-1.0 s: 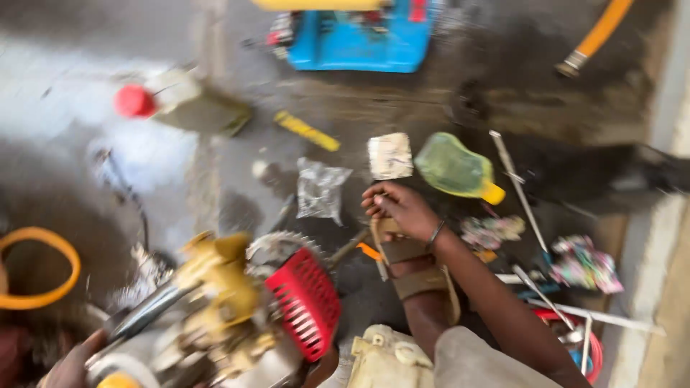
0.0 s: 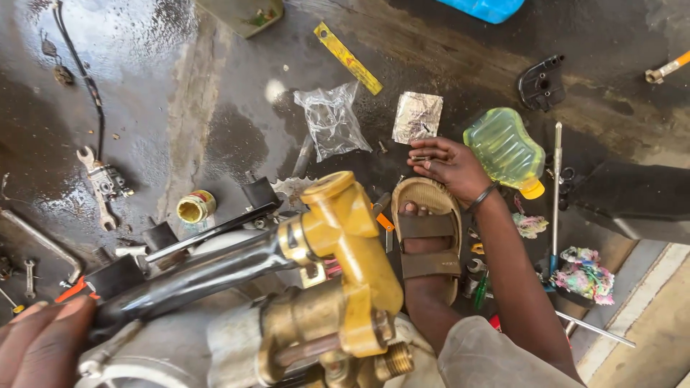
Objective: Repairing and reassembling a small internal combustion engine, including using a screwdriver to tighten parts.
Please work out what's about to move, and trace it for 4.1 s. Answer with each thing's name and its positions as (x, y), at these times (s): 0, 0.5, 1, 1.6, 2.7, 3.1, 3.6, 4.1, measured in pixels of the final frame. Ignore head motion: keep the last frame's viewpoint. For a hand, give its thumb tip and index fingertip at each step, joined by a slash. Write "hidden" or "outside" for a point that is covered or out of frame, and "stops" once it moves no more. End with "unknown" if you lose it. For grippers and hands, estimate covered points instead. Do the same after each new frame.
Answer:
small engine with brass pump and red cover: hidden hidden (250, 294) (253, 367) (357, 380) (335, 334) (323, 317) (330, 318)
small metal screws: (423, 161) (424, 153) (420, 153) (345, 246) hidden hidden hidden hidden
right hand: (424, 165)/(414, 146) (430, 156)/(419, 137) (428, 152)/(414, 135) (373, 254)/(371, 226) (299, 316)/(275, 306) (301, 317)/(279, 288) (304, 319)/(262, 288) (301, 319)/(261, 295)

